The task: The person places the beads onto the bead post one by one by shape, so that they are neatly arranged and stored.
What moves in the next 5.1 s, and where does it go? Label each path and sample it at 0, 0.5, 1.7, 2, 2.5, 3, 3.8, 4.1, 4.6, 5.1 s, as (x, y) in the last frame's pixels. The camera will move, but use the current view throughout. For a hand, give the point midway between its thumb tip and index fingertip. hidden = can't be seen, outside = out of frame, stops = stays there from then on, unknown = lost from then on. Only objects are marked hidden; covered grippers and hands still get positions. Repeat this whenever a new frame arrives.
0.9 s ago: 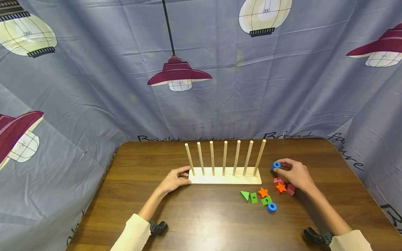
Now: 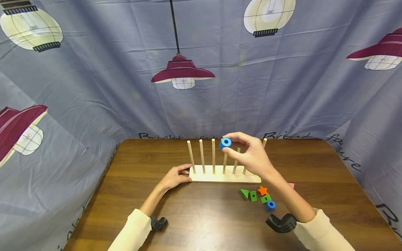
blue ring bead: (225, 144) (189, 134) (189, 146) (193, 166) (194, 170) stops
blue ring bead: (271, 206) (271, 206) (271, 206) (271, 206) (271, 206) (271, 206) (271, 205) (271, 205) (272, 203) (253, 181)
right hand: (225, 145) (191, 136) (192, 148) (196, 165) (197, 169) (224, 173) (276, 205) (274, 206) (273, 203) (254, 181)

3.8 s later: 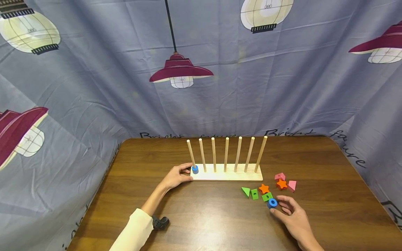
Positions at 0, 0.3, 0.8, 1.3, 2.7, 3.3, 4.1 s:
blue ring bead: (272, 203) (272, 203) (273, 201) (253, 180) (186, 137) (189, 145) (195, 165)
right hand: (277, 203) (275, 204) (275, 201) (254, 179) (188, 137) (192, 147) (198, 166)

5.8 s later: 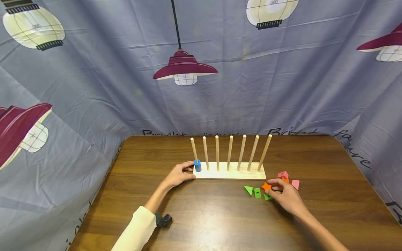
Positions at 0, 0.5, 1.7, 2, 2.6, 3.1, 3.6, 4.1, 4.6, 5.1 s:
orange star bead: (266, 187) (264, 186) (259, 166) (245, 151) (206, 133) (203, 137) (205, 142) (207, 160) (208, 166) (208, 168)
right hand: (270, 188) (267, 189) (261, 167) (248, 152) (208, 134) (206, 137) (208, 142) (210, 161) (211, 166) (213, 164)

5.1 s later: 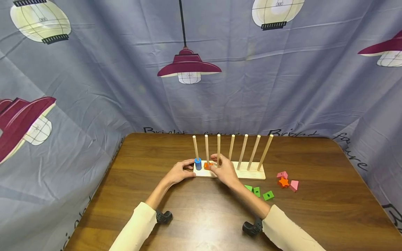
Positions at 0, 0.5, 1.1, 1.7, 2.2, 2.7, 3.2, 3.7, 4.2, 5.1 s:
orange star bead: (283, 182) (283, 182) (283, 182) (283, 182) (279, 182) (279, 183) (279, 178) (258, 160) (232, 145) (207, 131)
right hand: (214, 162) (233, 160) (285, 171) (289, 183) (284, 185) (282, 184) (281, 181) (261, 163) (234, 147) (208, 132)

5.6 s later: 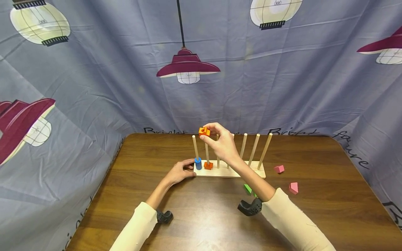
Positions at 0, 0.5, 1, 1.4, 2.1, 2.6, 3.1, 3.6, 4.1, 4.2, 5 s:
orange star bead: (204, 132) (206, 135) (208, 156) (208, 160) stops
right hand: (206, 133) (208, 136) (210, 156) (212, 162) (249, 168) (298, 184) (297, 188) (295, 186) stops

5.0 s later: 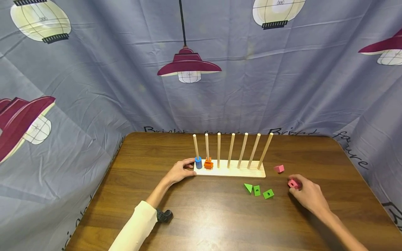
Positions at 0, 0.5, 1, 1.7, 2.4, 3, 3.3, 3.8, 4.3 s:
pink trapezoid bead: (293, 184) (287, 171) (268, 153) (227, 131) (219, 135) (219, 150) (219, 160) (218, 166) (218, 166)
right hand: (295, 184) (289, 172) (271, 155) (229, 131) (223, 135) (224, 151) (224, 161) (228, 163) (277, 166)

